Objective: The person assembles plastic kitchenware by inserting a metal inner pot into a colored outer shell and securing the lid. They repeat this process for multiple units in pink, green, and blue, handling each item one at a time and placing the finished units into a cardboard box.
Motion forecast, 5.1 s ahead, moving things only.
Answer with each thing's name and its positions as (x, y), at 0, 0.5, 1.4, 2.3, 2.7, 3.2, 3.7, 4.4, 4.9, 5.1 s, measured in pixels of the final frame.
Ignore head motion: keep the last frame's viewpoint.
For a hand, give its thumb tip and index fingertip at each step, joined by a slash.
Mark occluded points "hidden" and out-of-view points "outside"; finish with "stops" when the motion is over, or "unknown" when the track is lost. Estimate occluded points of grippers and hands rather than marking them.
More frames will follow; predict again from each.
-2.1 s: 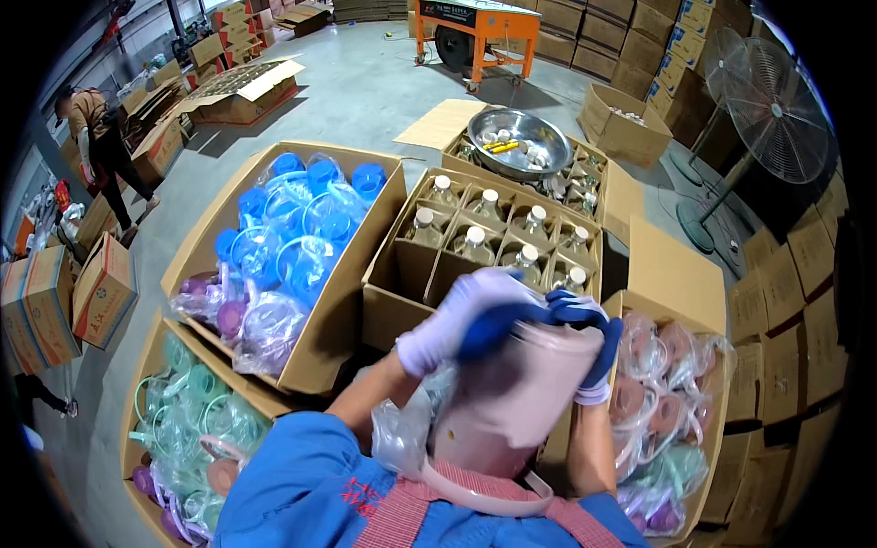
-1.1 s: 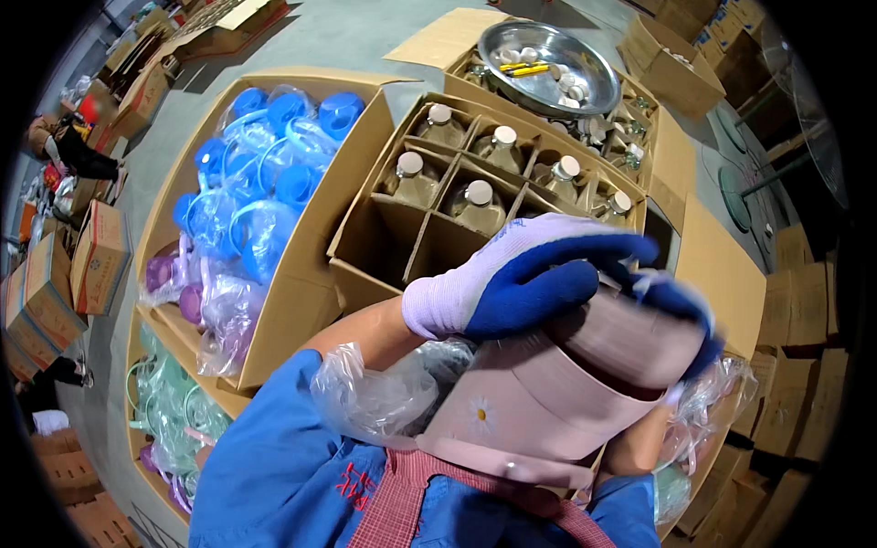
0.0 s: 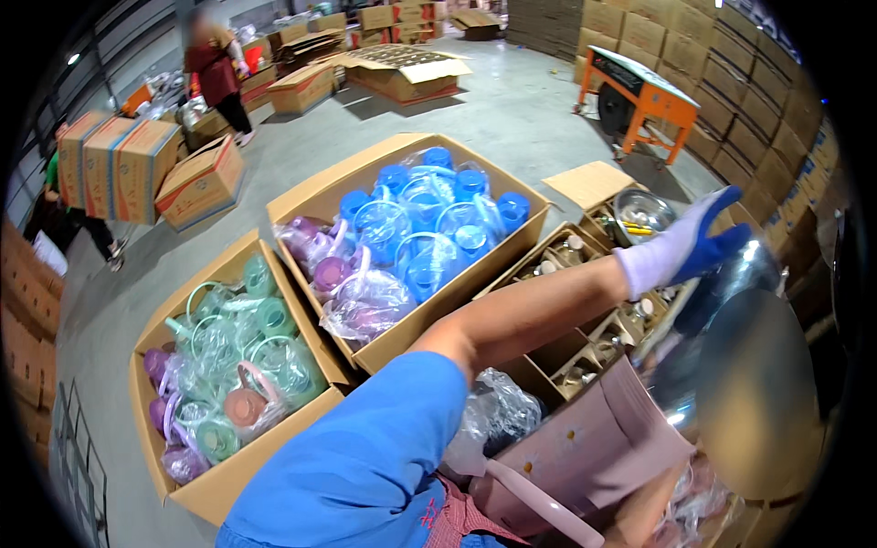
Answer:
pink thermos shell with daisies: (582, 459) (563, 461) (590, 447) (592, 452) (598, 433) (591, 451) (578, 442) (590, 467) (576, 499) (578, 503)
pink thermos base cap: (639, 372) (655, 368) (691, 292) (662, 416) (659, 391) (672, 404) (646, 389) (677, 427) (678, 481) (668, 485)
silver thermos liner: (713, 315) (678, 368) (637, 417) hidden hidden hidden hidden hidden hidden hidden
clear plastic bag: (491, 418) (491, 418) (491, 418) (491, 418) (491, 418) (491, 418) (491, 418) (491, 418) (503, 373) (490, 416)
left hand: (743, 262)/(737, 203) (619, 414)/(635, 409) (696, 300)/(696, 265) (659, 341)/(669, 352) (630, 358)/(653, 338) (651, 379)/(671, 367) (638, 364)/(657, 357) (557, 327)/(581, 285) (617, 349)/(632, 346) (637, 436)/(647, 440)
right hand: (706, 411)/(699, 376) (686, 424)/(668, 379) (703, 373)/(692, 363) (724, 421)/(699, 395) (720, 402)/(690, 380) (719, 417)/(687, 396) (722, 441)/(680, 407) (691, 423)/(682, 401) (684, 495)/(678, 465) (679, 500)/(669, 480)

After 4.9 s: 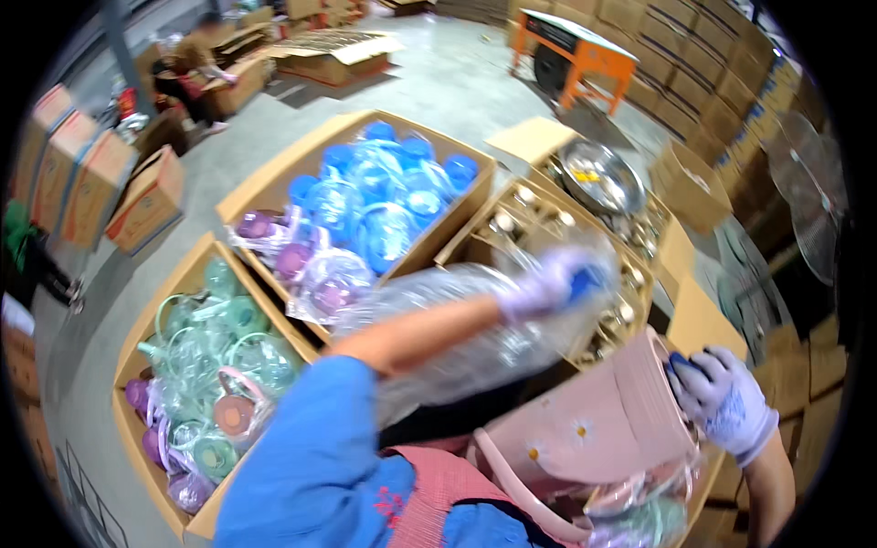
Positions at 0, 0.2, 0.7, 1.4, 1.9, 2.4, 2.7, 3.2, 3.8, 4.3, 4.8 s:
pink thermos shell with daisies: (582, 427) (586, 430) (584, 414) (563, 402) (524, 381) (560, 388) (569, 359) (426, 224) (199, 357) hidden hidden
pink thermos base cap: (674, 390) (666, 395) (653, 376) hidden hidden hidden hidden hidden hidden hidden hidden
clear plastic bag: (473, 329) (469, 375) (532, 330) (538, 289) (540, 290) (576, 340) (583, 341) (450, 217) (235, 339) hidden hidden
green thermos shell: (192, 367) (192, 367) (192, 367) (192, 367) (192, 367) (192, 367) (192, 367) (175, 360) (106, 371) (197, 333) (359, 268)
clear plastic bag: hidden hidden hidden hidden (194, 362) (194, 362) (194, 362) (178, 362) (113, 368) (213, 324) (377, 437)
left hand: (584, 283)/(598, 278) (620, 363)/(629, 366) (582, 235)/(588, 246) (545, 308)/(552, 296) (445, 412)/(458, 396) (552, 436)/(548, 423) (326, 357)/(307, 297) (134, 354)/(131, 349) (92, 455)/(95, 453) (133, 421)/(129, 410) (268, 320)/(262, 304)
right hand: (683, 402)/(670, 375) (681, 407)/(666, 390) (656, 384)/(660, 375) (648, 381)/(655, 369) (533, 498)/(530, 482) (616, 457)/(614, 448) (638, 387)/(638, 377) (586, 264)/(573, 249) (204, 308)/(214, 313) (299, 246)/(297, 238) (581, 385)/(578, 375)

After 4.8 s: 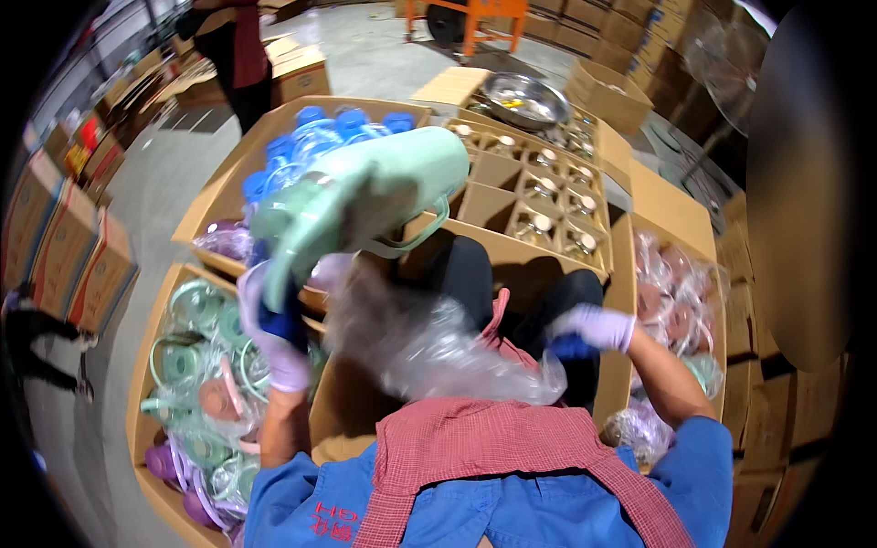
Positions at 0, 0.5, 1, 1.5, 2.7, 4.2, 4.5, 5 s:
green thermos shell: (363, 192) (554, 254) (585, 222) (558, 178) (568, 250) (585, 205) (583, 227) (575, 217)
green thermos base cap: hidden (551, 174) (598, 185) (558, 145) hidden (589, 160) (584, 179) (572, 174)
silver thermos liner: hidden (458, 165) (458, 165) (458, 165) (604, 110) hidden hidden hidden
clear plastic bag: (438, 349) (423, 322) stops
left hand: (280, 283)/(270, 268) (538, 341)/(569, 313) (575, 163)/(590, 151) (576, 144)/(584, 122) (597, 70)/(598, 53) (582, 173)/(592, 168) (593, 196)/(595, 181) (532, 148)/(538, 150)
right hand: (586, 251)/(579, 245) (569, 169)/(558, 175) (611, 183)/(592, 179) (603, 156)/(584, 154) (616, 152)/(595, 140) (633, 178)/(607, 185) (634, 192)/(611, 207) (629, 179)/(606, 175)

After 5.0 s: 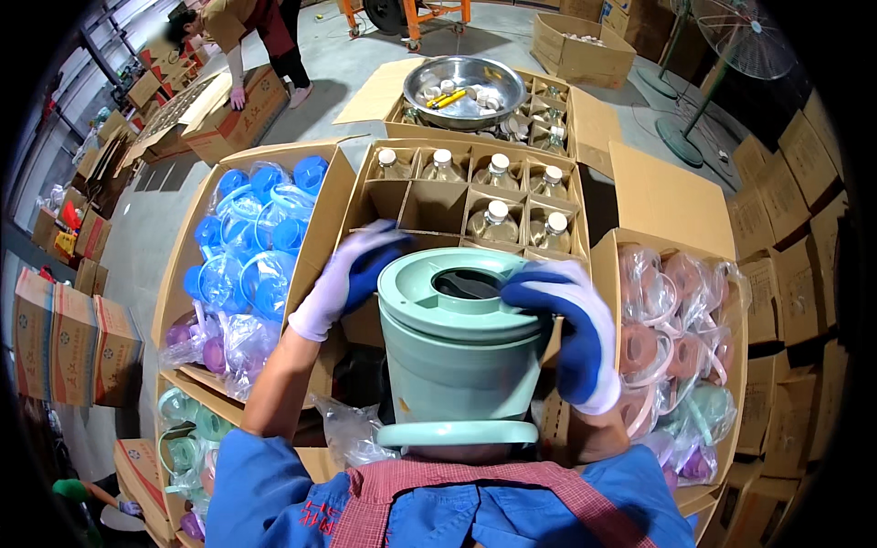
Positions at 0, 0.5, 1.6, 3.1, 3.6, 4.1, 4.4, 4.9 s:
green thermos shell: (459, 370) (438, 395) (462, 359) (450, 380) stops
green thermos base cap: (463, 285) (443, 294) (493, 278) (465, 297) stops
clear plastic bag: (351, 430) (351, 430) (351, 430) (446, 150) (454, 167) (465, 158) (503, 149) (500, 187)
left hand: (399, 250)/(422, 237) (417, 293)/(447, 260) (426, 295)/(458, 265) (460, 102)/(464, 87) (432, 118)/(441, 134) (436, 99)/(463, 95) (368, 181)/(360, 152) (466, 134)/(466, 133)
right hand: (562, 289)/(523, 278) (575, 277)/(493, 272) (548, 205)/(471, 228) (529, 126)/(518, 125) (519, 155)/(513, 155) (536, 126)/(550, 104) (622, 105)/(607, 99) (546, 171)/(545, 161)

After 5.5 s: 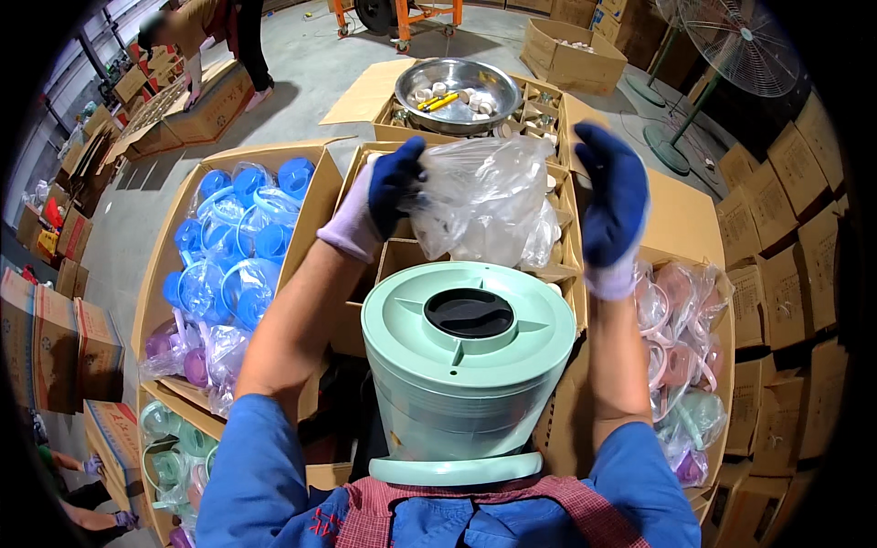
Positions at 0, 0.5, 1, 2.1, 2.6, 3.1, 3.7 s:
green thermos shell: (459, 418) (461, 382) (499, 454) (687, 486) (674, 441) (648, 430) (661, 441)
green thermos base cap: (469, 321) (472, 282) (498, 373) (660, 409) hidden hidden hidden
clear plastic bag: (482, 201) (499, 270) (483, 405) (682, 493) (671, 440) (641, 432) (659, 442)
pink thermos shell with daisies: hidden (624, 437) (624, 437) (624, 437) (624, 437) (624, 437) (749, 487)
left hand: (417, 152)/(427, 158) (373, 434)/(378, 421) (444, 468)/(453, 451) (661, 360)/(675, 347) (641, 391)/(657, 375) (492, 434)/(504, 427) (577, 360)/(592, 356)
right hand: (563, 172)/(561, 144) (502, 415)/(518, 362) (470, 532)/(481, 522) outside/(729, 542) (669, 439)/(672, 423) (638, 452)/(636, 440) unknown

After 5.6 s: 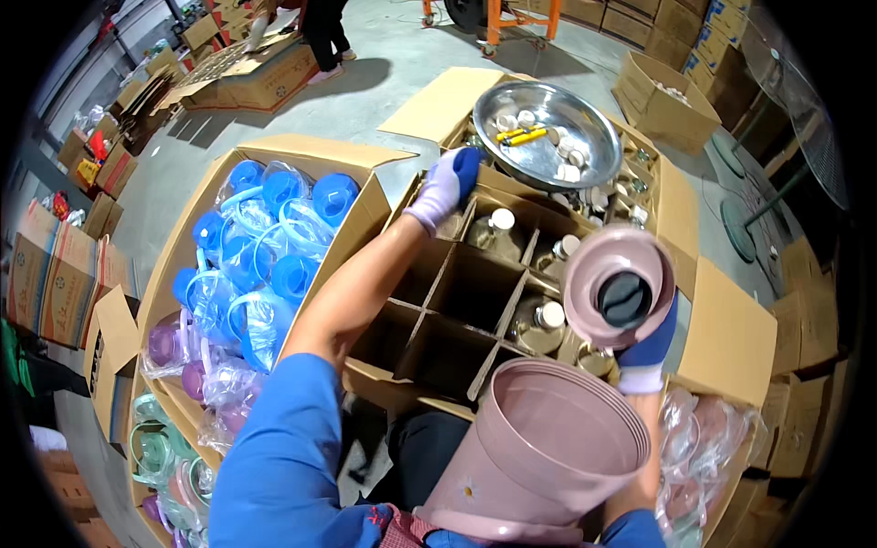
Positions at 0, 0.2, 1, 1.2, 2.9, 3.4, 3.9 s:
pink thermos shell with daisies: (534, 459) (541, 464) (467, 537) (466, 537) (488, 525) stops
pink thermos base cap: (618, 288) (555, 340) (569, 388) (577, 423) (559, 296) (663, 429) (656, 420)
silver thermos liner: (447, 219) (435, 227) (544, 523) (526, 511) (508, 499) stops
left hand: (483, 176)/(481, 165) (439, 226)/(431, 200) (608, 487)/(693, 374) (495, 542)/(578, 493) (507, 265)/(556, 246) (544, 511)/(658, 463) (627, 522)/(733, 453)
right hand: (633, 292)/(650, 264) (576, 343)/(587, 326) (616, 494)/(631, 425) (577, 507)/(606, 458) (545, 335)/(607, 260) (714, 388)/(653, 313) (637, 423)/(683, 297)

